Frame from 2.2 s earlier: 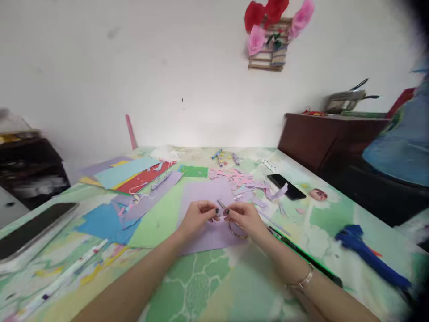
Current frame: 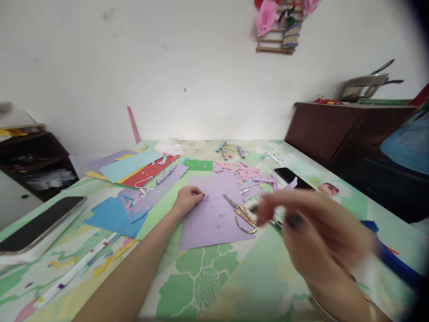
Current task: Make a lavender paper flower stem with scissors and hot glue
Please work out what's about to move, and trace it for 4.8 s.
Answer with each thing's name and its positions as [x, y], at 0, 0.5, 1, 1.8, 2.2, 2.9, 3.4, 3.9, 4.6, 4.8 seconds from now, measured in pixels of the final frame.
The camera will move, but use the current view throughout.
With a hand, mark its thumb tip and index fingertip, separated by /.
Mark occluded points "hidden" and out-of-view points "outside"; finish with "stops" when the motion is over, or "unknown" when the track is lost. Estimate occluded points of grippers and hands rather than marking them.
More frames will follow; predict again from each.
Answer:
gold-handled scissors: [240, 213] [240, 213] [240, 213] [240, 213] [240, 213] [240, 213] [240, 213] [240, 215] [266, 211] [268, 209]
small lavender paper cutout: [206, 197] [212, 202] [221, 200] [223, 197] [222, 199] [222, 200] [217, 195] [188, 186] [181, 188] [180, 188]
left hand: [202, 196]/[203, 198] [210, 200]/[210, 202] [223, 198]/[221, 200] [223, 197]/[218, 195] [224, 201]/[219, 197] [224, 201]/[219, 198] [217, 196]/[212, 193] [188, 187]/[185, 183] [201, 195]/[198, 191] [224, 228]/[225, 203]
right hand: [262, 200]/[251, 189] [220, 206]/[218, 202] [225, 197]/[225, 199] [230, 196]/[229, 197] [229, 197]/[228, 198] [229, 197]/[228, 198] [236, 187]/[232, 190] [237, 207]/[236, 202] [262, 193]/[260, 191] [268, 193]/[267, 193]

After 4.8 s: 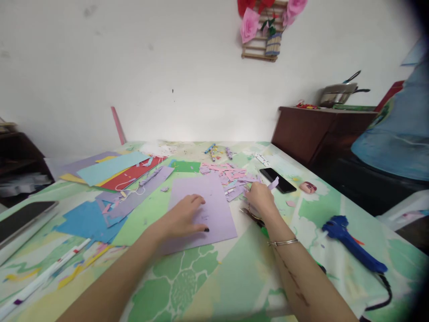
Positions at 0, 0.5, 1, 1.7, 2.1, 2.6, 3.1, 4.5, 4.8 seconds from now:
lavender paper sheet: [199, 208] [201, 214] [191, 217] [192, 236] [205, 240] [210, 240] stops
left hand: [206, 228]/[208, 203] [190, 201]/[199, 190] [184, 250]/[188, 228] [191, 259]/[194, 237] [191, 260]/[197, 258] [187, 250]/[185, 254] [186, 248]/[178, 255] [176, 248]/[174, 254] [179, 251]/[190, 250]
right hand: [251, 192]/[251, 192] [230, 201]/[227, 199] [224, 213]/[219, 204] [241, 215]/[233, 211] [239, 256]/[236, 247] [247, 242]/[242, 244] [251, 243]/[245, 240] [253, 241]/[250, 239] [253, 244]/[239, 240]

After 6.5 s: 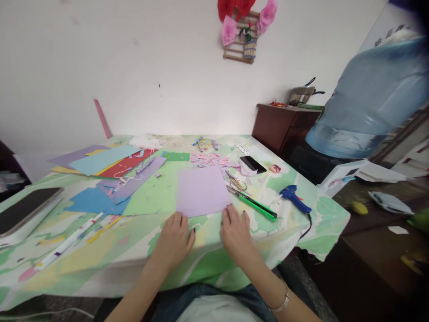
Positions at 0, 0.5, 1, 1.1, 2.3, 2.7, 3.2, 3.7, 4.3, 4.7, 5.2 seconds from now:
lavender paper sheet: [202, 191] [202, 190] [202, 191] [203, 191] [209, 190] stops
green utility knife: [254, 204] [254, 204] [254, 204] [254, 204] [270, 209] [281, 218] [276, 220] [275, 218] [273, 219] stops
left hand: [192, 229]/[188, 218] [191, 229]/[200, 217] [179, 231]/[191, 220] [175, 232]/[188, 221] [211, 210]/[211, 212] [217, 213]/[214, 215] [215, 213]/[225, 212] [217, 212]/[234, 212] [220, 212]/[233, 211] [222, 210]/[232, 210] [221, 212]/[228, 216]
right hand: [223, 224]/[221, 210] [204, 228]/[202, 216] [220, 224]/[217, 218] [224, 222]/[222, 218] [279, 217]/[275, 211] [291, 226]/[282, 226] [290, 228]/[279, 217] [293, 223]/[281, 215] [291, 224]/[278, 216] stops

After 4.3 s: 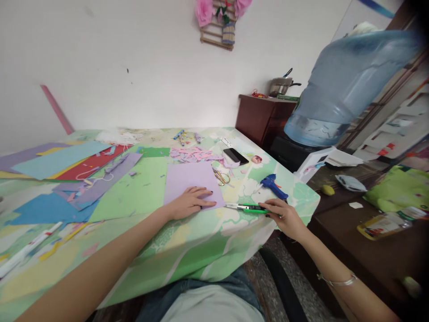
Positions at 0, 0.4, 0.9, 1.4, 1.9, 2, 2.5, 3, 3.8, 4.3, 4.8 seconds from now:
green utility knife: [251, 208] [250, 209] [251, 210] [247, 210] [246, 211] [246, 211] [247, 212] [245, 213] [243, 213] stops
right hand: [270, 211]/[259, 205] [268, 212]/[258, 205] [269, 213]/[258, 206] [267, 213]/[256, 207] [266, 213]/[255, 207] [267, 214]/[255, 207] [266, 216]/[256, 209] [265, 216]/[254, 210] [260, 215]/[250, 209] stops

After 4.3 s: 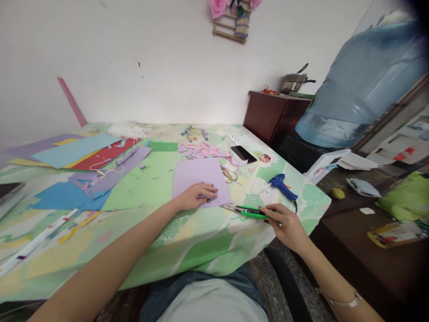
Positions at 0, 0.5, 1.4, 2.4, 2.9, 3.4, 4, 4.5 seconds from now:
green utility knife: [249, 211] [247, 212] [247, 213] [246, 213] [242, 212] stops
left hand: [209, 199]/[218, 198] [208, 199]/[218, 199] [208, 199]/[217, 200] [204, 201]/[217, 197] [205, 200]/[217, 197] [205, 199]/[217, 196] [220, 201]/[225, 191] [220, 201]/[227, 189]
right hand: [268, 216]/[257, 208] [268, 215]/[256, 208] [268, 218]/[256, 210] [263, 218]/[253, 210] [260, 217]/[249, 209] stops

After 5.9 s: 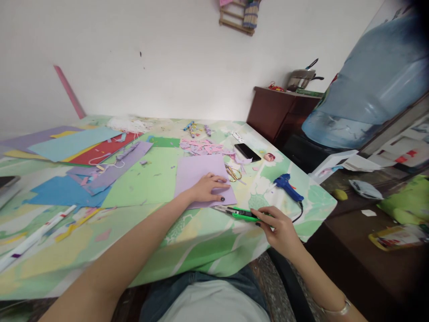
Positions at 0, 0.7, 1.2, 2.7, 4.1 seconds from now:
green utility knife: [242, 214] [240, 213] [238, 214] [242, 212] [244, 200]
left hand: [224, 200]/[231, 187] [224, 200]/[230, 187] [224, 201]/[230, 188] [194, 225]/[198, 209] [196, 205]/[208, 200]
right hand: [262, 219]/[250, 211] [260, 218]/[248, 210] [257, 218]/[245, 210] [262, 216]/[250, 209] [260, 203]/[250, 196]

